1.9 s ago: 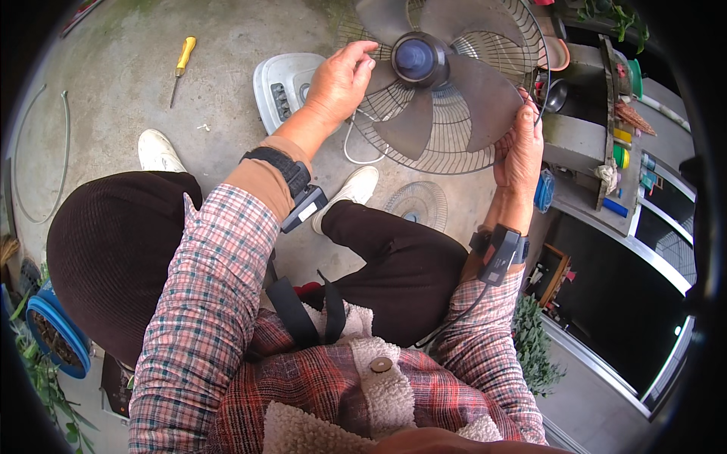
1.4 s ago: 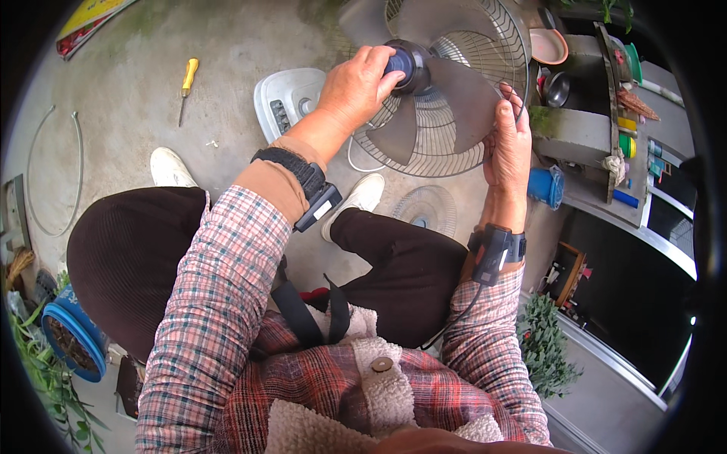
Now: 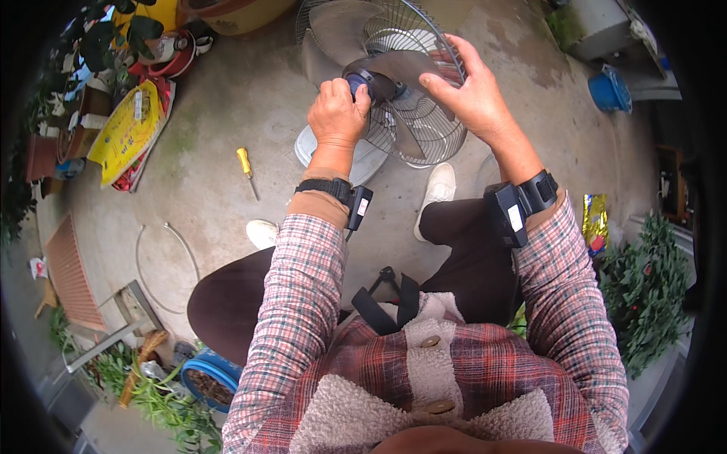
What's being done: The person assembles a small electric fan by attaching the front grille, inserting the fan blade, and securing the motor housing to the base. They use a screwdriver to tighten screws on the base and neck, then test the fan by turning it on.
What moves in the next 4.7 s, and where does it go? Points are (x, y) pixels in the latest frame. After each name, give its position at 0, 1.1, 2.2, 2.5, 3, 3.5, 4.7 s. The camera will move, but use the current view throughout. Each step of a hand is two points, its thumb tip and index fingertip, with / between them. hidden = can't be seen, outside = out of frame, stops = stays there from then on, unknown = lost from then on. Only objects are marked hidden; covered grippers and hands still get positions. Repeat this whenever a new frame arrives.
blue fan blade cap: (357, 85) (366, 86) (368, 92) (368, 91) (367, 95) (373, 95) (374, 93)
left hand: (365, 89)/(345, 92) (375, 89)/(353, 94) (374, 92)/(355, 101) (378, 96)/(355, 101) (369, 94)/(355, 103) (383, 100)/(358, 103) (368, 90)/(358, 105)
right hand: (421, 78)/(442, 40) (396, 146)/(413, 104) (406, 119)/(409, 96) (403, 120)/(410, 99) (394, 117)/(406, 106) (400, 118)/(413, 107) (395, 121)/(409, 112)

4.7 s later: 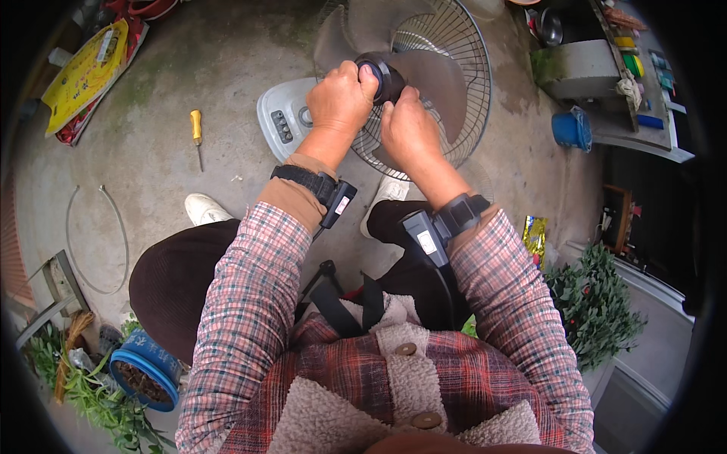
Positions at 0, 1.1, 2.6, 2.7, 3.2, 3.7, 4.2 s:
white electric table fan: (392, 82) (400, 80) (381, 78) (377, 77) (386, 79) (343, 103) (353, 109)
blue fan blade cap: (370, 75) (378, 75) (346, 75) (345, 77) (329, 82) hidden hidden
left hand: (367, 70)/(351, 83) (360, 69)/(353, 74) (353, 86)/(339, 74) (352, 85)/(336, 73) (336, 87)/(324, 78) (295, 151)/(287, 147) (316, 163)/(302, 130)
right hand: (387, 108)/(403, 103) (401, 100)/(418, 96) (359, 130)/(399, 93) (355, 136)/(396, 94) (433, 113)/(476, 65) (376, 179)/(384, 109) (402, 171)/(404, 105)

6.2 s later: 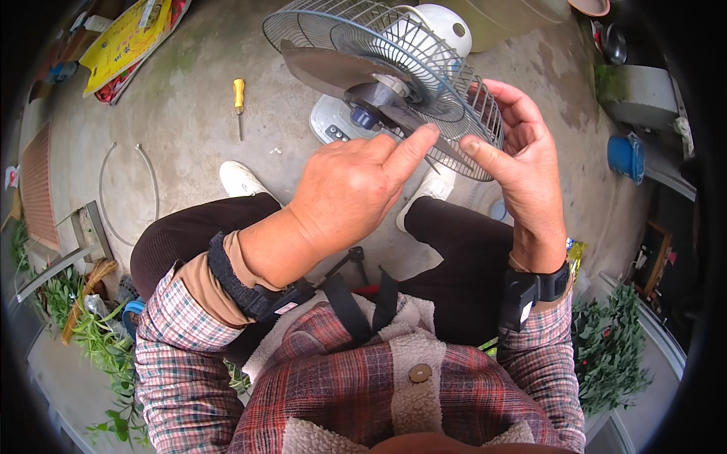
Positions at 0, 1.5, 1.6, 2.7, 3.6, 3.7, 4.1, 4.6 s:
white electric table fan: (398, 77) (375, 130) (370, 132) (321, 162) (324, 130) (329, 123) (349, 103) (334, 99)
left hand: (391, 170)/(429, 131) (324, 246)/(299, 164) (316, 249)/(288, 169) (245, 285)/(214, 231) (204, 219)/(188, 140) (204, 204)/(191, 124) (214, 119)/(218, 57) (189, 110)/(197, 67)
right hand: (461, 142)/(480, 85) (392, 191)/(406, 147) (392, 193)/(404, 149) (363, 228)/(365, 197) (345, 245)/(335, 188) (340, 239)/(328, 177) (338, 197)/(338, 136) (327, 184)/(327, 136)

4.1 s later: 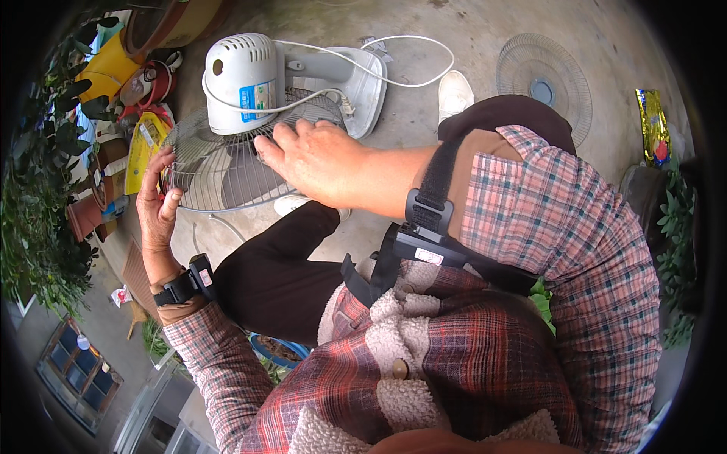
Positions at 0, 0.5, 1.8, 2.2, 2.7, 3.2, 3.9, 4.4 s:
white electric table fan: (259, 111) (260, 112) (269, 122) (264, 122) (252, 124) (248, 134) (261, 160) (258, 197)
right hand: (308, 176)/(267, 138) (291, 172)/(263, 143) (286, 189)/(260, 153) (286, 189)/(255, 159) (289, 196)/(256, 163) (307, 68)/(320, 71) (315, 95)/(312, 106) (294, 102)/(295, 102)

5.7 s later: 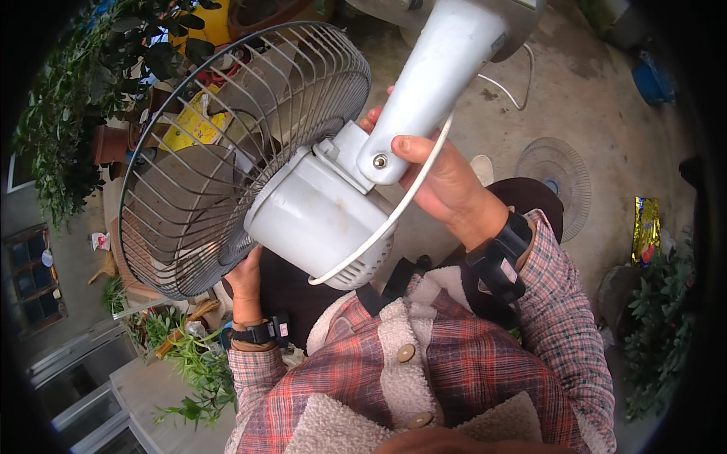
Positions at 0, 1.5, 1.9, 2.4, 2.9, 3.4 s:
white electric table fan: (318, 176) (326, 154) (326, 144) (329, 142) (340, 136) (353, 132)
left hand: (260, 238)/(238, 227) (259, 242)/(232, 217) (248, 218)/(227, 197) (252, 185)/(231, 161) (276, 149)/(255, 123) (287, 114)/(268, 92)
right hand: (397, 138)/(374, 111) (390, 111)/(383, 112) (377, 110)/(366, 115) (379, 122)/(356, 135) (387, 129)/(373, 134) (405, 137)/(401, 143)

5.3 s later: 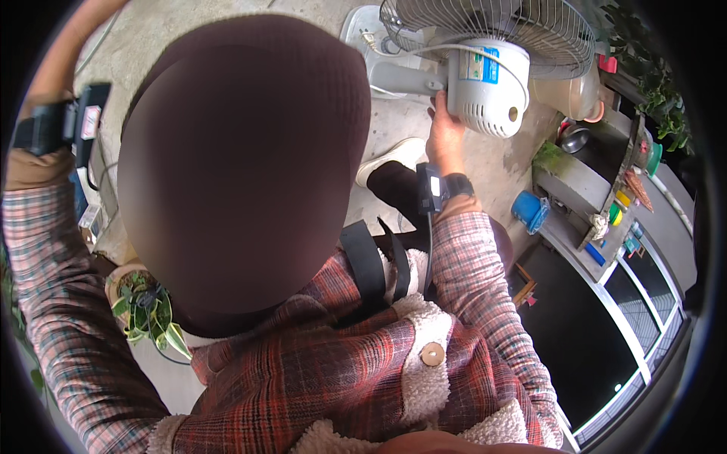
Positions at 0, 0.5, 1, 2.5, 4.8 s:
white electric table fan: (471, 62) (464, 72) (466, 78) (471, 85) (489, 92)
yellow-handled screwdriver: outside outside outside (290, 5) (230, 40)
left hand: outside (125, 34)/(118, 34) outside (288, 8)/(286, 7) (227, 47)/(230, 45)
right hand: (439, 93)/(444, 93) (439, 99)/(442, 100) (433, 103)/(437, 103) (433, 99)/(444, 93) (472, 103)/(467, 99)

